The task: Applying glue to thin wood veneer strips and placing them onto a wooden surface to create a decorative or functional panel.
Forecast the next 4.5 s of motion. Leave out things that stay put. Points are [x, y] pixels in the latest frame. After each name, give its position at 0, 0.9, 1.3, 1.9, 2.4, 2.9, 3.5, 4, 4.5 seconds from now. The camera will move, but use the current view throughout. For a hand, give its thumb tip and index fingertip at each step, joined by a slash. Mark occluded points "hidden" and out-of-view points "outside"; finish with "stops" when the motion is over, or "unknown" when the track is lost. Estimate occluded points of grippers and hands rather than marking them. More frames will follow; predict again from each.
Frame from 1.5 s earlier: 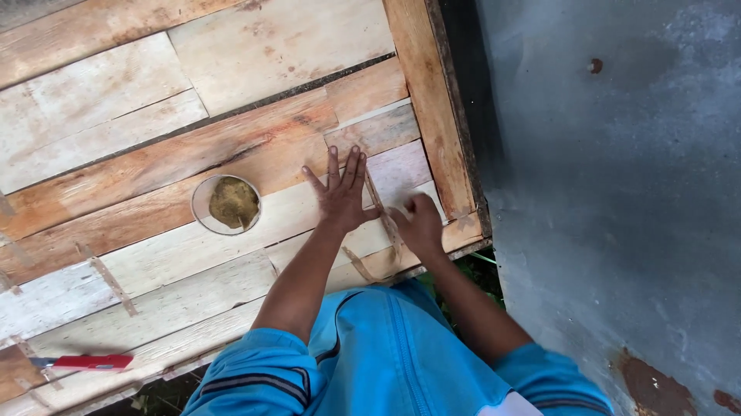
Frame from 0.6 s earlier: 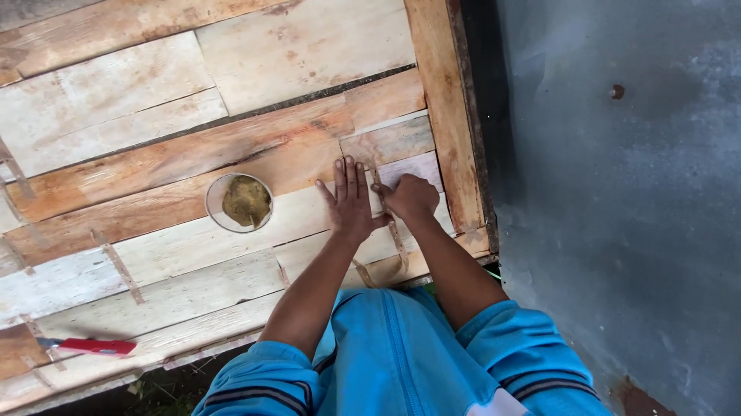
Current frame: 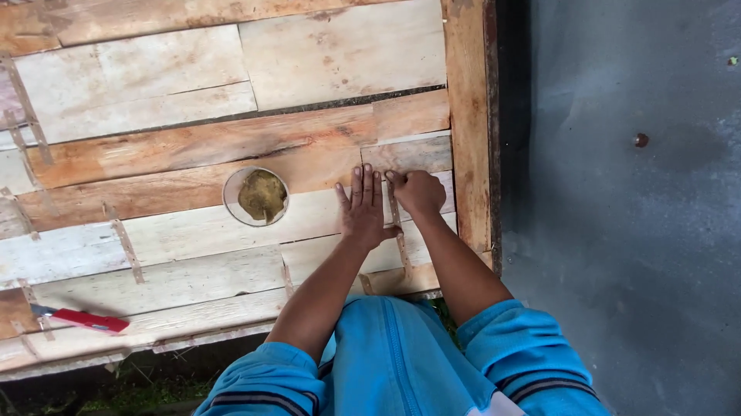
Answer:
red utility knife: [83, 319] [83, 319] [83, 319] [83, 319] [70, 319] [109, 292] [379, 255] [414, 243] [422, 241]
long brown paper tape strip: [404, 254] [396, 276] [396, 276] [396, 276] [396, 276] [396, 276] [396, 276] [399, 267] [402, 258]
left hand: [399, 233]/[375, 175] [375, 232]/[369, 197] [352, 244]/[347, 224] [191, 305]/[195, 309] [104, 325]/[85, 333] [106, 325]/[109, 320] [330, 283]/[330, 277] [402, 269]/[391, 255] [402, 260]/[391, 247]
right hand: [394, 171]/[400, 194] [395, 225]/[407, 223] [404, 217]/[411, 221] [255, 280]/[260, 272] [91, 340]/[92, 315] [70, 320]/[110, 292] [374, 265]/[379, 258] [417, 254]/[422, 250] [426, 250]/[432, 248]

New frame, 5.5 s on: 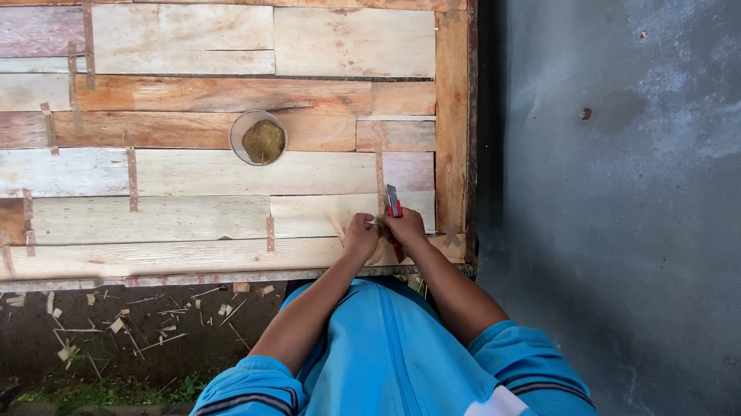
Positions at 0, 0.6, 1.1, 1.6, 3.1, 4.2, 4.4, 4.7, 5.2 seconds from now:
red utility knife: [396, 220] [389, 219] [377, 225] [374, 233] [272, 250] [283, 274] stops
long brown paper tape strip: [374, 225] [370, 227] [362, 228] [353, 232] [290, 194] [324, 253] stops
left hand: [375, 227]/[372, 220] [364, 221]/[366, 217] [364, 214]/[368, 216] [352, 218]/[348, 214] [233, 129]/[228, 127] [320, 119]/[318, 77] [314, 109]/[319, 78] [317, 117]/[322, 85] [317, 118]/[321, 88]
right hand: [383, 220]/[385, 221] [375, 222]/[377, 222] [362, 229]/[364, 228] [356, 234]/[363, 232] [280, 238]/[275, 235] [370, 116]/[376, 105] [370, 108]/[373, 98] stops

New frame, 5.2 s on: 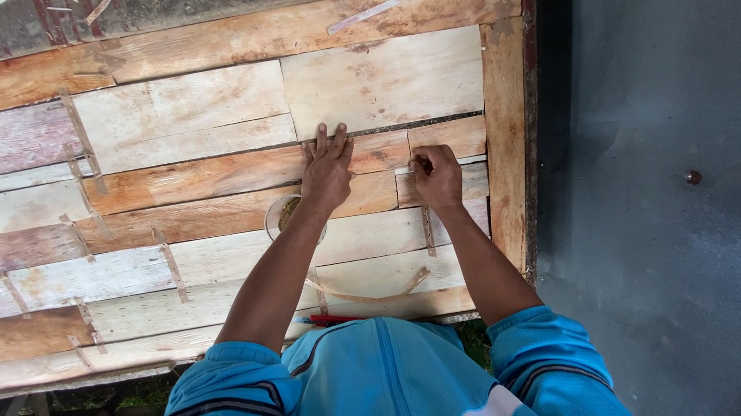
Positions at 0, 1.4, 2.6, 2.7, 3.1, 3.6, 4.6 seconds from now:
left hand: [351, 176]/[350, 141] [395, 188]/[397, 156] [402, 199]/[403, 159] [403, 200]/[403, 158] [403, 193]/[401, 157] [402, 201]/[401, 156] [387, 170]/[392, 143]
right hand: [414, 162]/[416, 152] [448, 163]/[445, 152] [447, 160]/[445, 156] [445, 162]/[445, 157] [424, 179]/[446, 155] [418, 188]/[445, 153] [418, 185]/[444, 147]

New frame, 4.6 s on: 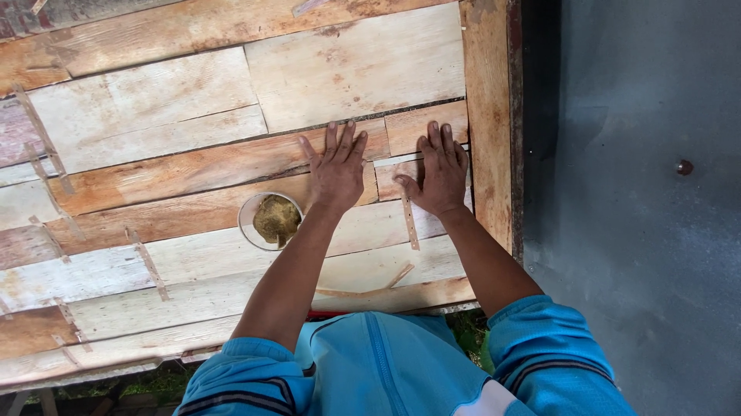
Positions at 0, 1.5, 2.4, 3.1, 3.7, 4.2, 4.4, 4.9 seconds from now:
left hand: [362, 162]/[366, 133] [359, 160]/[373, 136] [377, 168]/[387, 142] [377, 166]/[388, 143] [377, 165]/[390, 140] [376, 164]/[393, 141] [377, 165]/[393, 141] [381, 172]/[392, 144]
right hand: [393, 177]/[420, 136] [393, 175]/[417, 132] [410, 159]/[415, 131] stops

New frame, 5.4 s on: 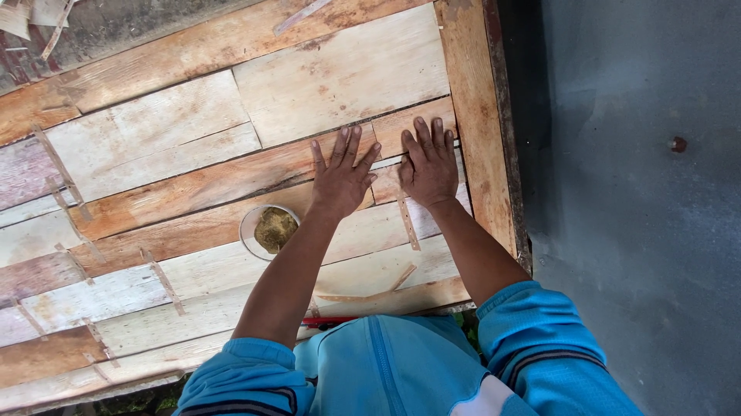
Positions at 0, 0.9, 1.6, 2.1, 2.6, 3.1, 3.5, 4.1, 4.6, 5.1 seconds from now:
long brown paper tape strip: [365, 297] [365, 297] [308, 280] [285, 282] [272, 280] [275, 257] [271, 249] [273, 236] [280, 256] [311, 290]
left hand: [375, 174]/[379, 145] [301, 238]/[303, 231] [262, 294]/[270, 293] [258, 284]/[273, 268] [246, 272]/[261, 256] [186, 239]/[177, 217] [254, 254]/[201, 218] [266, 238]/[219, 205] [262, 235]/[203, 209] [261, 231]/[207, 213]
right hand: [405, 157]/[403, 130] [383, 182]/[386, 158] [309, 294]/[306, 290] [283, 312]/[284, 289] [264, 311]/[269, 322] [267, 283]/[274, 300] [270, 264]/[277, 277] [262, 258]/[274, 270] [269, 268]/[280, 277] [319, 329]/[323, 335]

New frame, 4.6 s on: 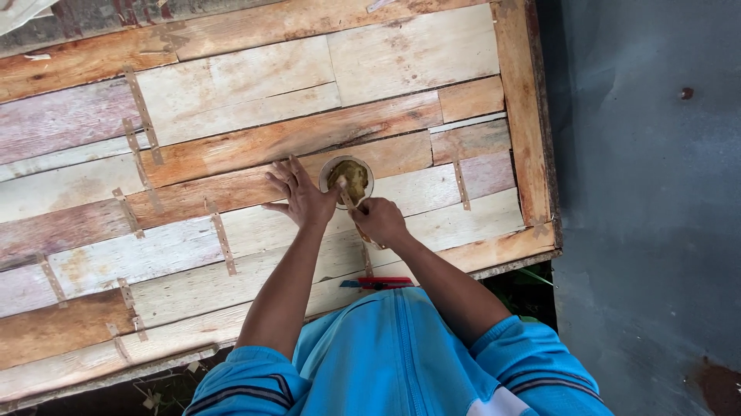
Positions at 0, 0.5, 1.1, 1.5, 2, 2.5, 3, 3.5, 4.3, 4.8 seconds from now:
long brown paper tape strip: [352, 209] [393, 241] [455, 167] [447, 166] [450, 171] [453, 174] [456, 177] [458, 178] [452, 185] [450, 183]
left hand: [341, 185]/[291, 156] [340, 182]/[292, 162] [411, 157]/[415, 132] [411, 152]/[416, 128] [424, 152]/[430, 130] [436, 152]/[434, 130] [449, 159]/[436, 126] [446, 163]/[436, 125] [443, 169]/[436, 124] [440, 169]/[427, 118]
right hand: [354, 210]/[359, 222] [413, 256]/[415, 264] [449, 187]/[446, 193] [444, 191]/[443, 195] [444, 196]/[443, 203] [444, 195]/[443, 204] [443, 194]/[445, 206] [449, 190]/[451, 210] [434, 166]/[449, 155] [434, 145]/[447, 152]

